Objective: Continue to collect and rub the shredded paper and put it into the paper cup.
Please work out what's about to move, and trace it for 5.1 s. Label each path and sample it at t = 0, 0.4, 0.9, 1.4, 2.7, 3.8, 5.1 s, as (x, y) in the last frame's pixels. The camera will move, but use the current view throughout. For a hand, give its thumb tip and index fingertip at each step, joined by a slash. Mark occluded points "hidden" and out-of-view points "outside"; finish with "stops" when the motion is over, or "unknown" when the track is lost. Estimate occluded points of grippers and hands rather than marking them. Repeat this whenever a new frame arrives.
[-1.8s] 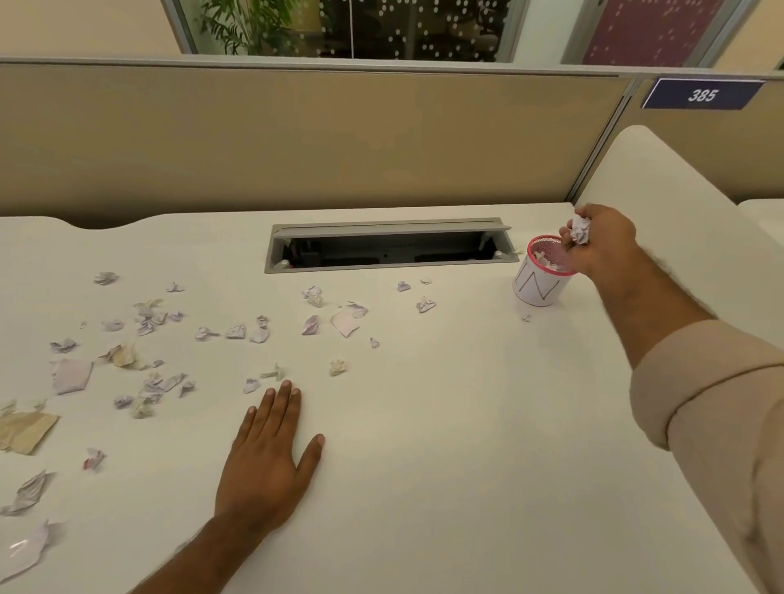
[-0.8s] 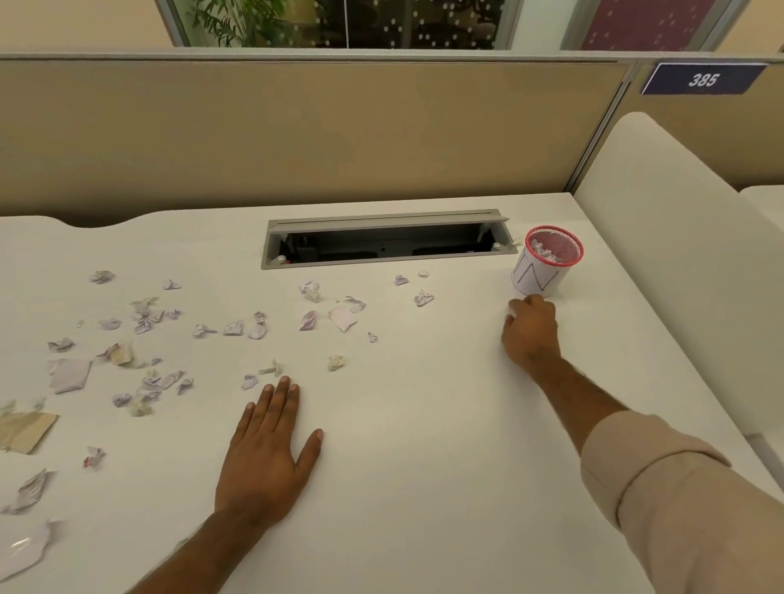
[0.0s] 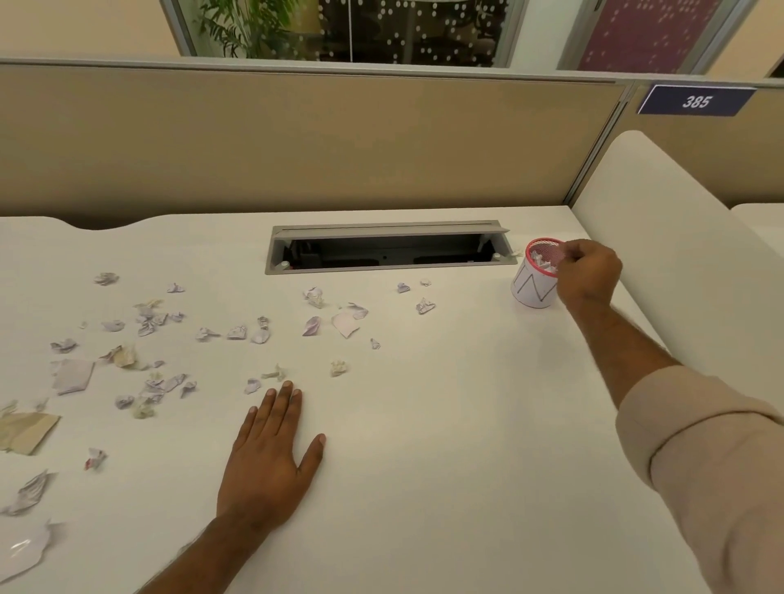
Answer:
handful of white paper scraps: hidden hidden outside outside outside (48, 513) (90, 507)
flat pale pink paper piece: (22, 551) (22, 551) (22, 551) (22, 551) (22, 551) (38, 503) hidden
left hand: (317, 434)/(292, 388) (317, 435)/(292, 387) (305, 444)/(287, 394) (113, 533)/(112, 503) outside (2, 559)/(20, 546) (70, 523)/(78, 511)
right hand: (572, 259)/(565, 249) (524, 314)/(515, 301) (380, 457)/(379, 424) (270, 477)/(268, 456) (102, 520)/(107, 500) (63, 510)/(73, 461) (91, 520)/(85, 497)

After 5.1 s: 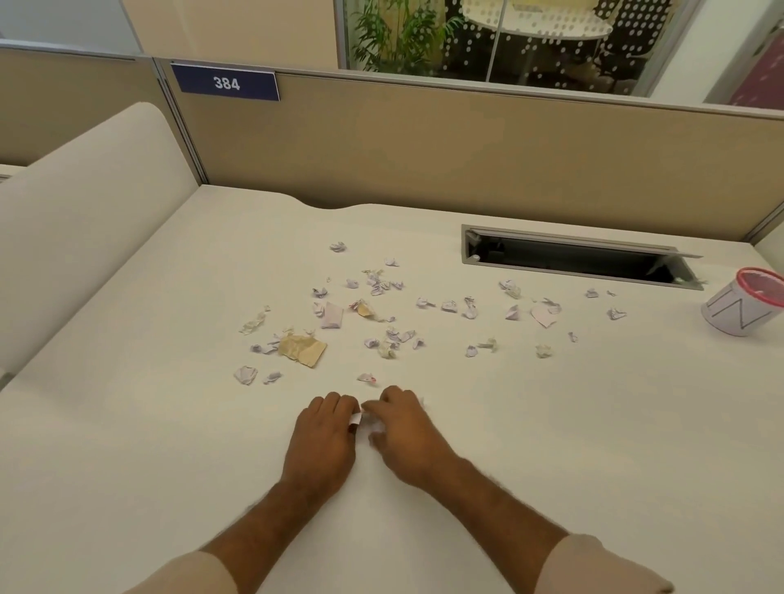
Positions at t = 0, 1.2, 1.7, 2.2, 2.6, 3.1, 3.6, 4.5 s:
handful of white paper scraps: (360, 416) (484, 375) (545, 394) (632, 400) (745, 341) outside (768, 287) hidden
left hand: (348, 425)/(354, 417) (480, 336)/(504, 344) (556, 346)/(557, 327) (590, 351)/(560, 333) (537, 386)/(496, 344) stops
right hand: (373, 424)/(363, 407) (475, 356)/(474, 349) (568, 351)/(517, 350) (631, 365)/(638, 376) (742, 317)/(746, 320) outside outside (737, 279)/(756, 281)

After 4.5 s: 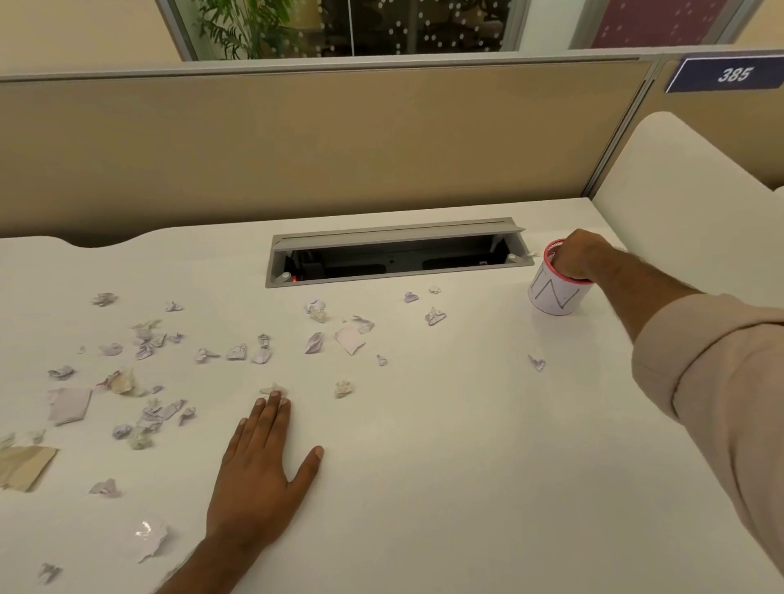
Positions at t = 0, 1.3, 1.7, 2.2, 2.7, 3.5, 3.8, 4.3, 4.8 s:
small lilac paper scrap: (537, 363) (537, 363) (544, 341) (554, 311) (583, 258) hidden hidden hidden hidden
small bunch of white paper scraps: hidden hidden hidden (292, 453) (290, 446) (339, 481) (356, 491) (505, 361) (607, 228)
left hand: (314, 449)/(282, 399) (311, 447)/(291, 402) (306, 456)/(302, 443) (298, 450)/(299, 454) (284, 452)/(288, 448) (329, 416)/(333, 422) (317, 429)/(324, 434) (311, 442)/(288, 390) (314, 441)/(289, 386)
right hand: (550, 254)/(572, 250) (573, 249)/(588, 236) (539, 354)/(532, 338) (559, 313)/(551, 307) (594, 261)/(583, 252) (345, 466)/(315, 466) (367, 450)/(340, 453) (506, 334)/(497, 342) (619, 200)/(606, 206)

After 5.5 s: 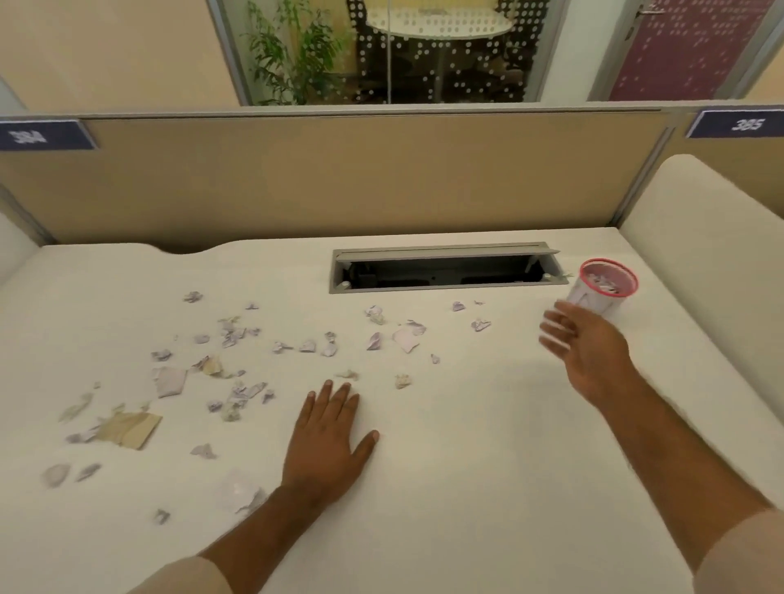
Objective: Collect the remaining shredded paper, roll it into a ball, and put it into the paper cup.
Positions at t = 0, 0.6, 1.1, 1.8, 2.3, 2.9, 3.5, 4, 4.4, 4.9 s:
brown paper piece: (129, 429) (129, 429) (129, 429) (298, 424) (309, 447) (309, 447) (309, 447) (309, 447) (300, 456) (351, 451)
clump of lilac paper scraps: hidden hidden hidden hidden hidden hidden hidden (228, 448) (224, 449) (251, 452)
pile of shredded paper: (233, 374) (233, 374) (233, 374) (277, 382) (278, 377) (314, 370) (306, 380) stops
left hand: (374, 426)/(354, 386) (251, 486)/(227, 438) (109, 441)/(75, 419) (255, 413)/(249, 360) (196, 304)/(173, 286) (313, 377)/(324, 333) (222, 383)/(215, 351) (208, 496)/(224, 428) (185, 505)/(207, 471) (273, 475)/(264, 403)
right hand: (559, 309)/(551, 304) (361, 452)/(354, 445) (327, 449)/(322, 443) (336, 420)/(344, 402) (324, 404)/(363, 368) (325, 404)/(363, 368) (324, 403)/(363, 370) (327, 423)/(345, 390) (242, 486)/(245, 448) (296, 476)/(285, 475)

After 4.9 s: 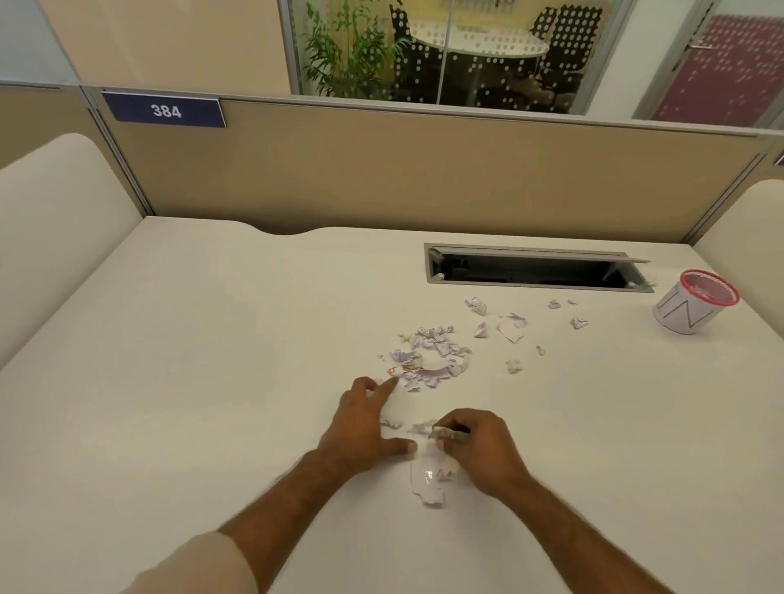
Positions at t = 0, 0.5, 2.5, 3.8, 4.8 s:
brown paper piece: (446, 434) (493, 415) (722, 284) stops
clump of lilac paper scraps: (391, 419) (399, 426) (575, 381) (649, 390) (720, 284)
left hand: (415, 441)/(394, 376) (403, 424)/(404, 427) (593, 377)/(602, 374) (522, 411)/(520, 395) (573, 372)/(597, 366)
right hand: (441, 443)/(436, 441) (486, 409)/(484, 400) (751, 277)/(746, 263) (657, 366)/(645, 366) (743, 244)/(728, 246)

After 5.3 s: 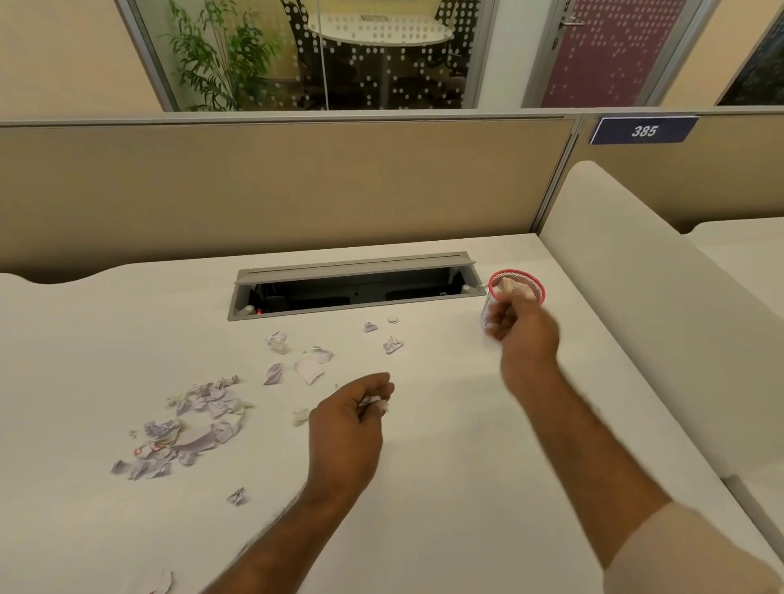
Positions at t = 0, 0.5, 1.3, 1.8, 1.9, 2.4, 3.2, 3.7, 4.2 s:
flat pale pink paper piece: (153, 582) (153, 582) (153, 582) hidden hidden hidden hidden hidden (176, 571)
small white paper scrap: (374, 403) (416, 398) (522, 272) hidden hidden hidden hidden hidden hidden
left hand: (376, 405)/(390, 378) (425, 409)/(425, 373) (353, 448)/(351, 430) (359, 453)/(337, 405) (359, 453)/(337, 405) (360, 453)/(338, 407) (359, 452)/(337, 402) (242, 513)/(238, 458) outside/(172, 555)
right hand: (504, 296)/(493, 300) (432, 371)/(406, 379) (526, 250)/(515, 252) (514, 291)/(511, 290) (507, 294)/(501, 292) (497, 292)/(508, 286) (518, 291)/(508, 290) (384, 464)/(374, 457) (248, 534)/(238, 492)

